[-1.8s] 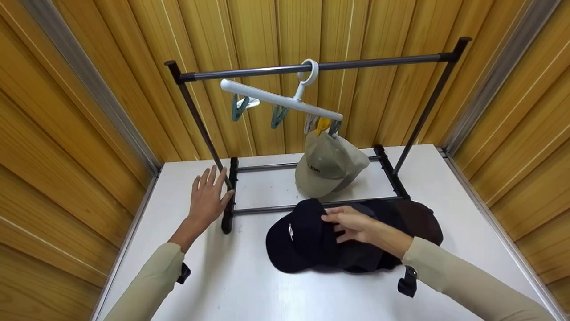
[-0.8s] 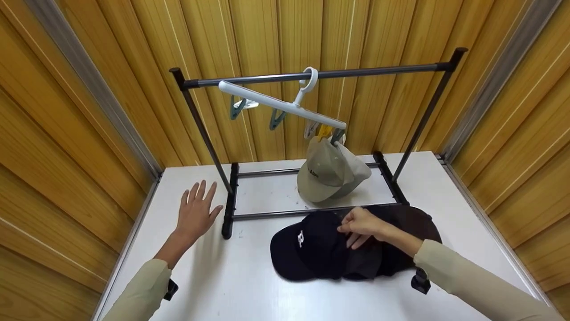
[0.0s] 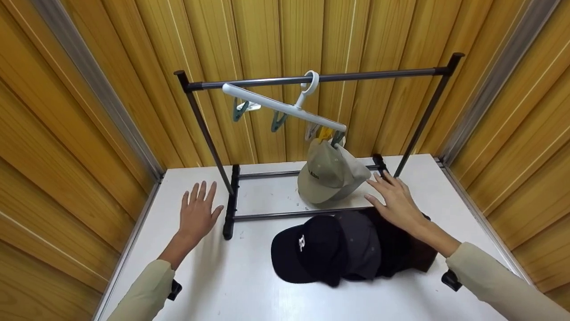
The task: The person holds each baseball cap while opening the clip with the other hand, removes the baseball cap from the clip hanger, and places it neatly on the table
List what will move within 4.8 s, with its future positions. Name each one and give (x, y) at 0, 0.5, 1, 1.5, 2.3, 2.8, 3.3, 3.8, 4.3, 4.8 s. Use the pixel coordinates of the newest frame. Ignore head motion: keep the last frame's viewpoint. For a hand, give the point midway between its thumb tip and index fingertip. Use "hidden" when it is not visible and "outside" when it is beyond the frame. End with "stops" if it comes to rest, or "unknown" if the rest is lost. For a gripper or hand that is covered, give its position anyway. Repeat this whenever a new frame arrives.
khaki baseball cap: (323, 174) (323, 174) (323, 174) (323, 174) (323, 174) (324, 178) (324, 182) (319, 184) stops
left hand: (223, 198) (226, 201) (242, 203) (291, 181) (331, 129) (332, 134) (333, 136) (330, 140) (322, 140) (249, 190)
right hand: (372, 191) (381, 187) (387, 189) (385, 186) (358, 172) (347, 156) (338, 158) (332, 168) (330, 169) (331, 164)

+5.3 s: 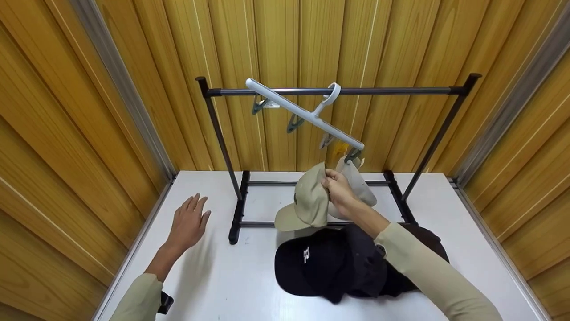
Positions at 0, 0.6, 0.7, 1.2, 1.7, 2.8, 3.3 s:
khaki baseball cap: (305, 200) (280, 242) (278, 245) (282, 254) (281, 258) stops
left hand: (213, 209) (219, 209) (220, 208) (228, 216) (226, 221) (274, 206) (322, 188)
right hand: (323, 180) (295, 221) (295, 223) (305, 239) (310, 244) (381, 200) (388, 193)

